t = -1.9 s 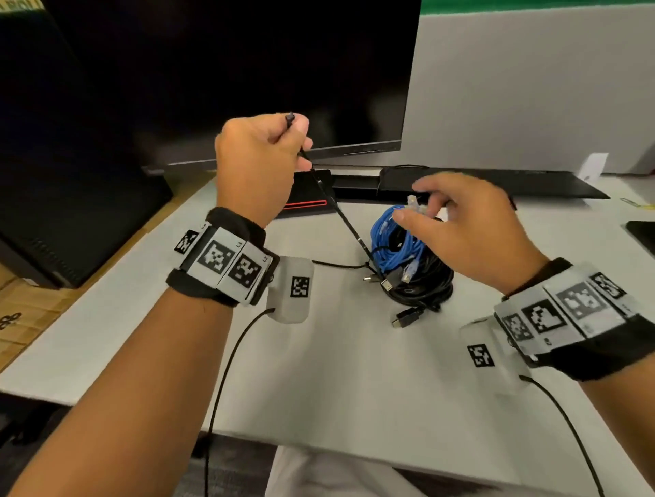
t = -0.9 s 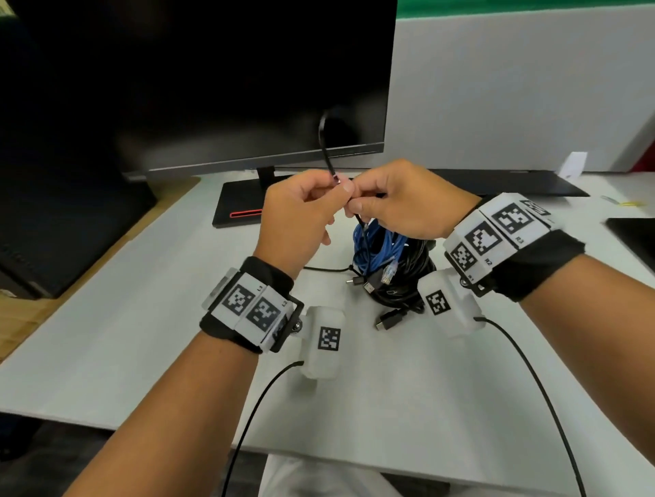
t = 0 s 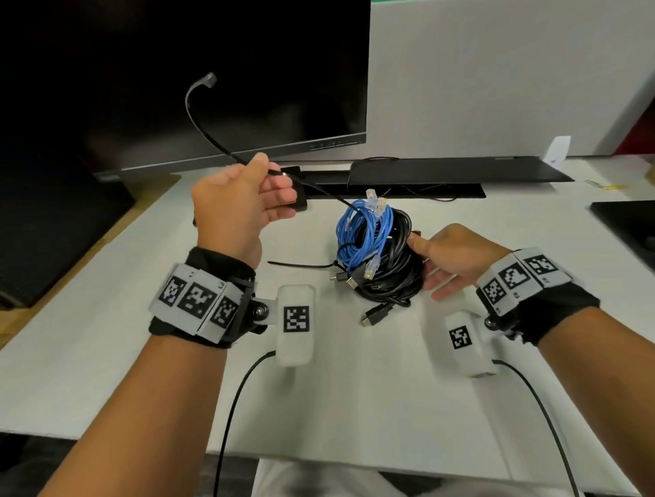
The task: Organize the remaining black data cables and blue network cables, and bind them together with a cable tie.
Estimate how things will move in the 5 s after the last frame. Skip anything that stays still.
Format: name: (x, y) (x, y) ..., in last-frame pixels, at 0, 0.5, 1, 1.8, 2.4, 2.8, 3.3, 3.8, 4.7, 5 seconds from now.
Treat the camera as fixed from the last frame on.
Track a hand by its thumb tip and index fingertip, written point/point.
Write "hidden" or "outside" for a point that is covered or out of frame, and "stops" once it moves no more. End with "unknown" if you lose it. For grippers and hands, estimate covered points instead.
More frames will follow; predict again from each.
bundle of coiled black and blue cables: (381, 252) (373, 249) (352, 249) (341, 256) (339, 256) (342, 258) (344, 255) (358, 276) (354, 275) (361, 282)
long black cable tie: (270, 171) (300, 214) (269, 229) (267, 246) (410, 239) (419, 240) (400, 228) (399, 244) (405, 235) (386, 220)
left hand: (261, 157)/(277, 171) (319, 213)/(329, 226) (295, 242)/(316, 242) (285, 244)/(297, 263) (274, 258)/(264, 273) (272, 259)/(273, 273) (282, 221)/(290, 231) (333, 224)/(332, 247) (306, 212)/(309, 243) (323, 217)/(350, 228)
right hand: (400, 234)/(416, 266) (386, 242)/(391, 266) (396, 265)/(379, 252) (404, 235)/(399, 252) (396, 258)/(392, 250) (403, 248)/(396, 256) (405, 216)/(392, 231) (397, 218)/(392, 243) (403, 235)/(390, 232) (382, 224)/(364, 224)

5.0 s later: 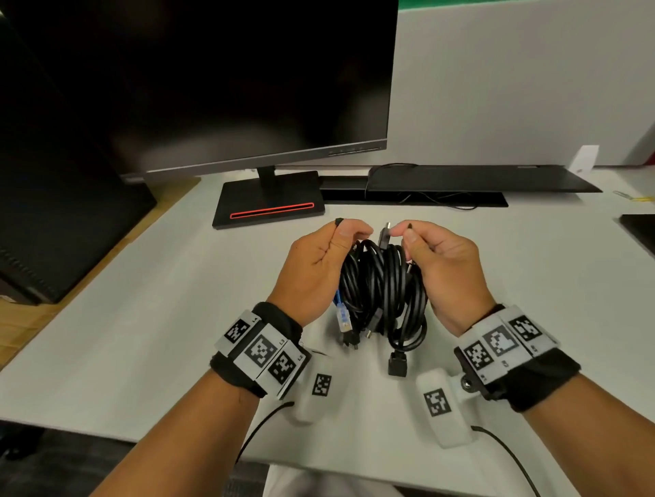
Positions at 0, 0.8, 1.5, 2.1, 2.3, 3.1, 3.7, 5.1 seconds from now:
bundle of coiled black and blue cables: (382, 291) (375, 297) (375, 303) (373, 307) (370, 308) (363, 301) (363, 304) (371, 322)
long black cable tie: (409, 229) (387, 239) (367, 249) (370, 246) (371, 246) (371, 253) (355, 245) (350, 256)
left hand: (346, 224)/(372, 236) (352, 240)/(357, 265) (354, 248)/(365, 267) (365, 250)/(368, 242) (366, 250)/(369, 239) (355, 241)/(360, 242) (344, 235)/(356, 236) (345, 237)/(359, 244)
right hand: (404, 232)/(387, 232) (387, 239)/(384, 232) (377, 243)/(381, 235) (375, 253)/(377, 230) (372, 264)/(375, 240) (391, 264)/(382, 267) (368, 258)/(359, 260) (352, 311)/(357, 285)

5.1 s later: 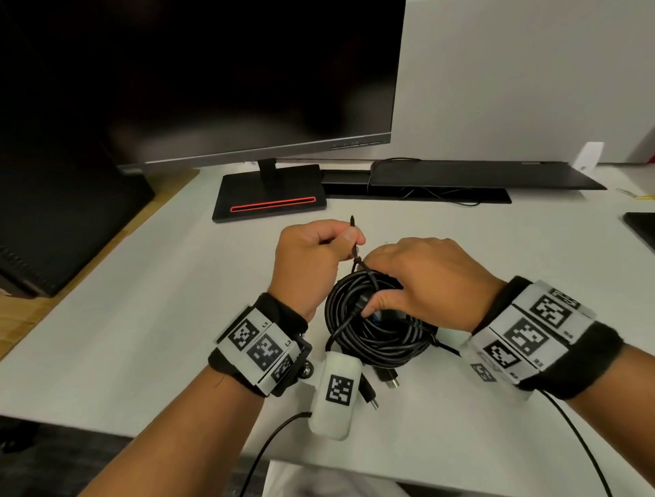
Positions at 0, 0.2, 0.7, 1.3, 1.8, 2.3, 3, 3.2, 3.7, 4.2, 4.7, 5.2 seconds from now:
bundle of coiled black and blue cables: (377, 319) (374, 317) (371, 314) (377, 307) (380, 301) (383, 302) (384, 303) (384, 302) (386, 302) (384, 303) (376, 301) (405, 286)
long black cable tie: (355, 251) (354, 249) (353, 252) (358, 250) (358, 241) (371, 240) (374, 240) (378, 241) (380, 242) (387, 240) (368, 252) (386, 238)
left hand: (351, 232)/(365, 240) (350, 230)/(366, 240) (352, 231)/(367, 242) (350, 221)/(363, 223) (358, 270)/(363, 251) (371, 266)/(364, 256) (376, 259)/(370, 252) (375, 257)/(373, 253) (374, 248)/(378, 249) (379, 254)/(375, 265) (356, 284)/(336, 292) (386, 271)/(376, 295)
right hand: (357, 308)/(362, 281) (352, 310)/(366, 284) (353, 290)/(341, 272) (353, 268)/(352, 266) (358, 252)/(357, 253) (368, 244)/(367, 245) (372, 241)/(371, 246) (376, 241)/(376, 247) (376, 236)/(371, 244) (381, 231)/(378, 245) (400, 302)/(390, 262) (430, 283)/(407, 260)

